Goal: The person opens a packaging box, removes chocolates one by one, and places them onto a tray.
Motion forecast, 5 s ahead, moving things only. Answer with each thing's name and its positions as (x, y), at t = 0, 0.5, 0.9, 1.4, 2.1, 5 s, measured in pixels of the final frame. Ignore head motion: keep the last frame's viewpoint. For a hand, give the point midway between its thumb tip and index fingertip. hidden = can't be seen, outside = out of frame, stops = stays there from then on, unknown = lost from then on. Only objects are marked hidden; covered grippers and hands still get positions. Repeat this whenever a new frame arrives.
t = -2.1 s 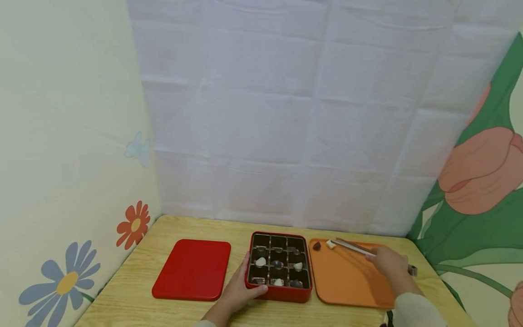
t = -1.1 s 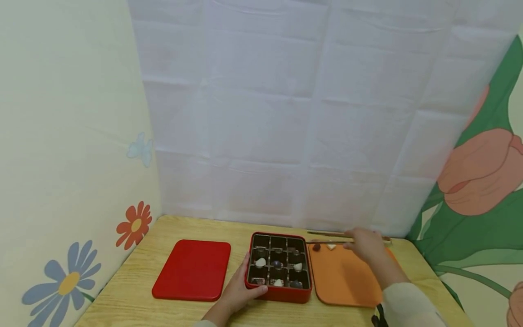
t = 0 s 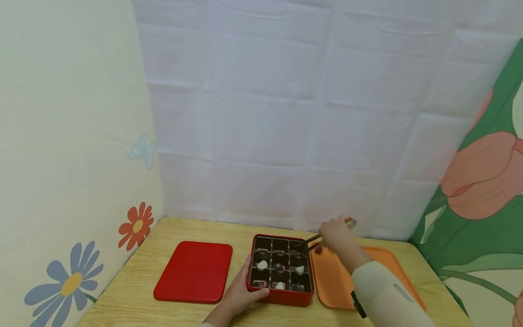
metal tongs: (323, 237) (320, 238) (322, 238) (326, 237) (355, 236) hidden
brown chocolate: (294, 253) (294, 252) (295, 251) (295, 247) (317, 235) (348, 249)
right hand: (316, 244) (312, 245) (314, 245) (318, 243) (343, 241) unknown

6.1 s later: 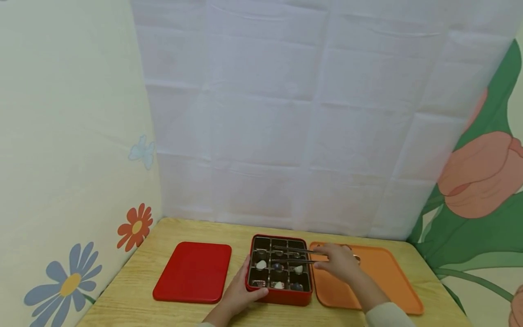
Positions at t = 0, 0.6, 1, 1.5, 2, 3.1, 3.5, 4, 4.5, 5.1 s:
metal tongs: (315, 257) (294, 244) (280, 239) (280, 240) (279, 240) (304, 251) (319, 251) (341, 257) (361, 265) (366, 275)
white heart-shaped chocolate: (261, 264) (261, 264) (261, 264) (261, 264) (260, 265) (265, 256) (275, 249) (296, 248) (317, 252) (323, 260)
right hand: (303, 258) (284, 249) (274, 247) (270, 247) (269, 247) (294, 254) (306, 254) (327, 259) (346, 268) (351, 278)

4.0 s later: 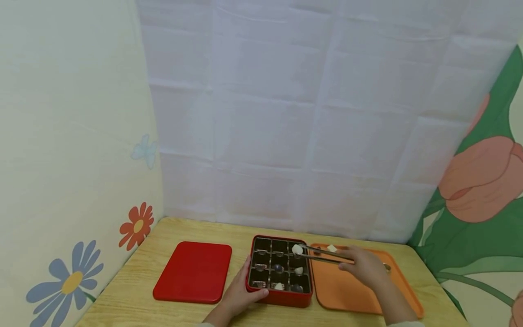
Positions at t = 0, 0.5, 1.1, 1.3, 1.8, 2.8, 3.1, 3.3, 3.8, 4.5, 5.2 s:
metal tongs: (342, 259) (361, 267) (366, 277) (365, 277) (362, 276) (357, 266) (344, 263) (337, 264) (322, 260) (309, 250) (304, 251)
white heart-shaped chocolate: (297, 249) (317, 253) (323, 262) (323, 263) (318, 262) stops
right hand: (327, 261) (346, 269) (351, 280) (350, 281) (348, 281) (339, 269) (329, 267) (323, 267) (310, 265) (302, 258) (297, 260)

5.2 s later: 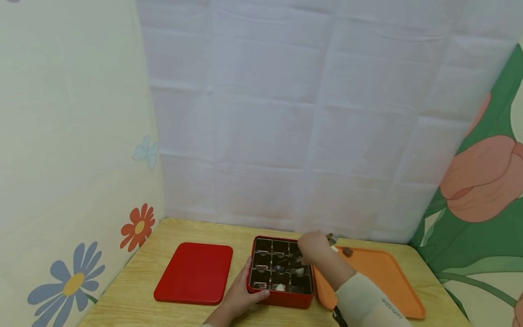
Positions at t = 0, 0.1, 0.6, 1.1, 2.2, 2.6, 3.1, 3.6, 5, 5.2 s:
metal tongs: (305, 252) (305, 252) (307, 254) (312, 257) (333, 265) (342, 270) (357, 272) (370, 284) (373, 285) (372, 280)
dark round chocolate: (279, 268) (279, 268) (280, 267) (279, 265) (291, 254) (299, 256) (314, 253) (330, 260) (335, 263) (335, 263)
right hand: (298, 260) (298, 261) (299, 263) (303, 266) (319, 269) (329, 274) (341, 276) (356, 286) (358, 287) (355, 281)

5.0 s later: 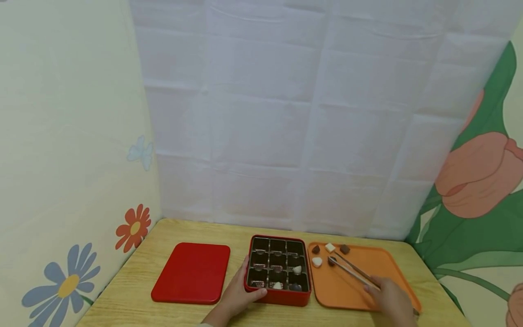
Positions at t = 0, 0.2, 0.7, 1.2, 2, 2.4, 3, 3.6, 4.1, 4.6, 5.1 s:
metal tongs: (370, 282) (369, 277) (356, 267) (343, 261) (322, 252) hidden hidden (338, 265) (340, 274) (356, 281) (374, 288)
white rounded chocolate: (297, 270) (297, 270) (297, 270) (297, 270) (297, 270) hidden hidden (296, 261) (297, 258) (315, 254) (336, 255)
right hand: (355, 284) (352, 279) (341, 271) (331, 266) (317, 257) unknown

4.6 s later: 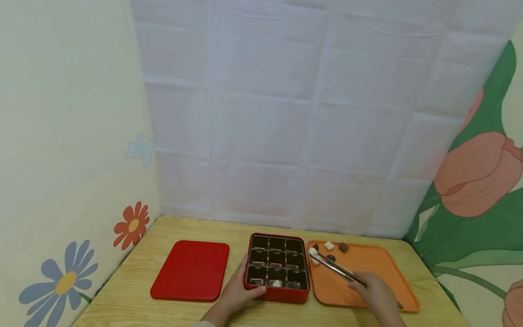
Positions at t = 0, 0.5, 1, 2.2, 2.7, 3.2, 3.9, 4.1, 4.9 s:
metal tongs: (354, 278) (372, 286) hidden (380, 290) hidden hidden (353, 281) (344, 278) (309, 268)
white rounded chocolate: (313, 252) (334, 253) hidden (347, 259) stops
right hand: (339, 280) (358, 287) unknown

